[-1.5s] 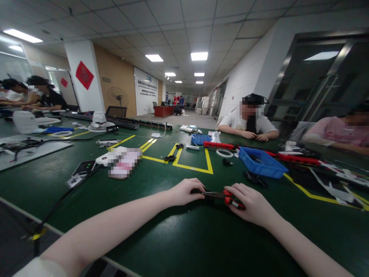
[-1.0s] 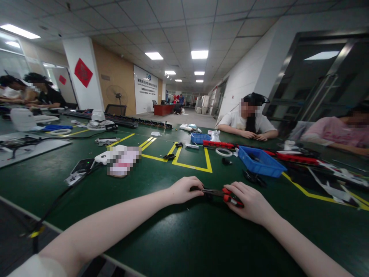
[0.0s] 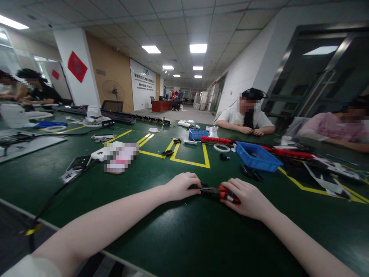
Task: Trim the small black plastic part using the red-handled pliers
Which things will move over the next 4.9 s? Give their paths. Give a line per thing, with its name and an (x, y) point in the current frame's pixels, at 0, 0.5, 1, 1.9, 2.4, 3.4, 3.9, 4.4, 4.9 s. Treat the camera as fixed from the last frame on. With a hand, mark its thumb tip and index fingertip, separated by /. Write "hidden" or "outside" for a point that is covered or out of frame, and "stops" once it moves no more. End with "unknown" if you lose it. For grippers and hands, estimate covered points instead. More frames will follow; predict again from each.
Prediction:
red-handled pliers: (222, 192) (225, 193) (228, 186) (224, 186) (224, 187) (223, 188) (223, 189) stops
left hand: (200, 193)/(200, 190) (199, 198)/(200, 190) (200, 203)/(198, 190) (196, 192)/(205, 182) (202, 197)/(205, 183) (203, 201)/(205, 191) (201, 202)/(205, 191) (202, 203)/(205, 190) (201, 204)/(207, 186)
right hand: (225, 198)/(221, 187) (227, 199)/(223, 187) (230, 191)/(227, 173) (224, 192)/(223, 179) (223, 192)/(223, 179) (222, 194)/(223, 183) (222, 195)/(222, 184) (222, 195)/(223, 185) (222, 197)/(222, 188)

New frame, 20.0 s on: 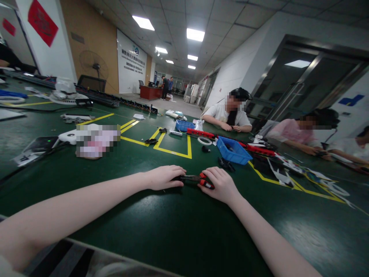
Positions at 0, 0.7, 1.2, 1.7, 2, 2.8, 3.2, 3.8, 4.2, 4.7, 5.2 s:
left hand: (183, 184)/(187, 178) (183, 185)/(187, 178) (183, 184)/(187, 177) (179, 181)/(187, 178) (180, 181)/(186, 178) (180, 181)/(182, 180) (180, 181)/(183, 179) (180, 183)/(183, 181) (180, 183)/(183, 180) (181, 181)/(182, 178) (181, 176)/(183, 175)

